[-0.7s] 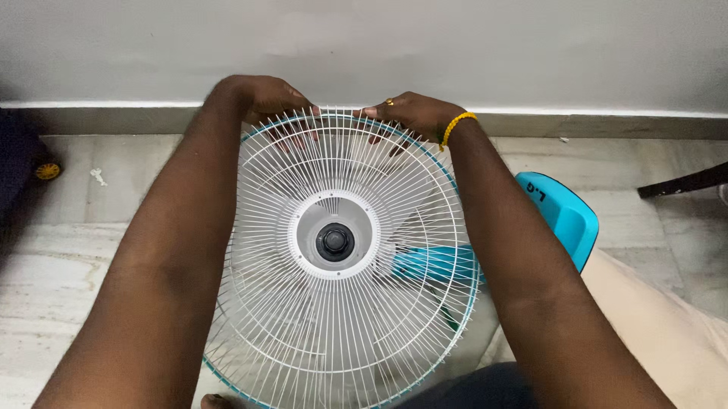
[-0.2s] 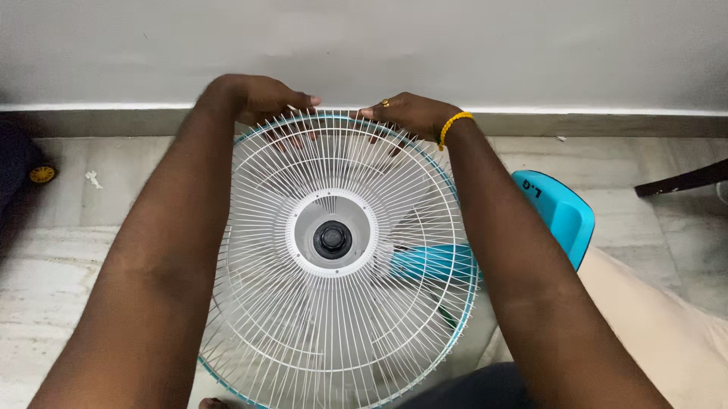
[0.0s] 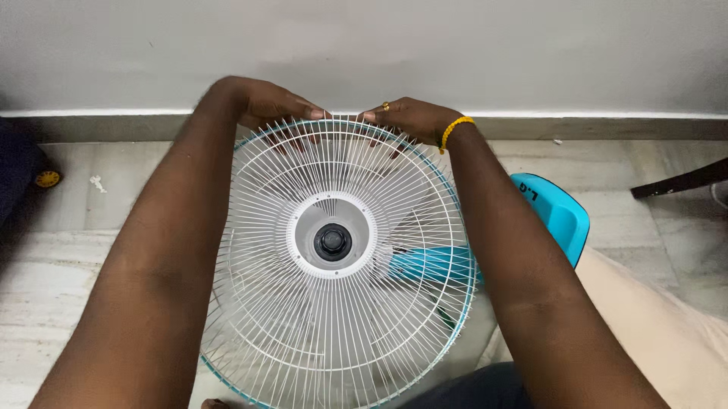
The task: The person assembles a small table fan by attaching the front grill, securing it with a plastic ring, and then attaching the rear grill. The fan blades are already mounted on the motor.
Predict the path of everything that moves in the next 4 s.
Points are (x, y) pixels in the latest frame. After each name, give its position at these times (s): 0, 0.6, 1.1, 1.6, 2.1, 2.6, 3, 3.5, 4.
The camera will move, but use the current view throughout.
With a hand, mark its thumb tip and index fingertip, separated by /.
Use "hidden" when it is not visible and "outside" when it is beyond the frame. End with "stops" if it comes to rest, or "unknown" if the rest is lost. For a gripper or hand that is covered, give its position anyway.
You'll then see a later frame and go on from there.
white wire fan grill: (334, 251) (331, 238) (331, 235) (331, 234) (334, 238) (334, 241) (332, 250) (329, 268) (329, 268)
left hand: (325, 112)/(318, 115) (329, 119)/(324, 118) (331, 114)/(317, 116) (325, 115)/(310, 118) (264, 165)/(241, 147) (218, 221)/(209, 202) (218, 241)/(205, 213) (280, 232)/(245, 183) (356, 226)/(329, 173)
right hand: (363, 115)/(364, 122) (408, 144)/(402, 143) (409, 139)/(401, 142) (441, 164)/(423, 161) (446, 174)/(427, 178) (440, 186)/(435, 183) (418, 206)/(440, 180) (307, 273)/(323, 214) (389, 256)/(410, 202)

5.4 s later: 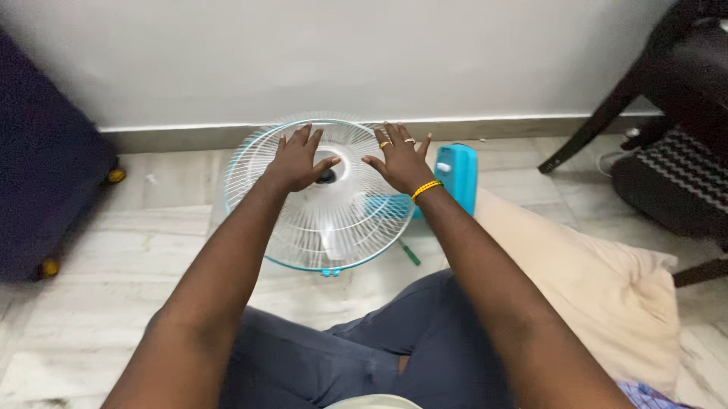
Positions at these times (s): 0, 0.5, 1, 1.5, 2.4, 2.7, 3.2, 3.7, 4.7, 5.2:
left hand: (336, 162)/(318, 129) (266, 170)/(241, 141) (270, 175)/(247, 146) (324, 173)/(305, 145) (377, 175)/(363, 143) (313, 177)/(296, 146) (231, 203)/(210, 184) (224, 204)/(206, 186) (339, 179)/(324, 151) (266, 200)/(254, 177)
right hand: (364, 159)/(378, 130) (292, 171)/(303, 138) (289, 179)/(300, 146) (346, 176)/(359, 147) (438, 182)/(451, 161) (431, 185)/(443, 161) (379, 186)/(390, 156) (381, 189)/(390, 159) (466, 211)/(478, 186) (424, 212)/(429, 184)

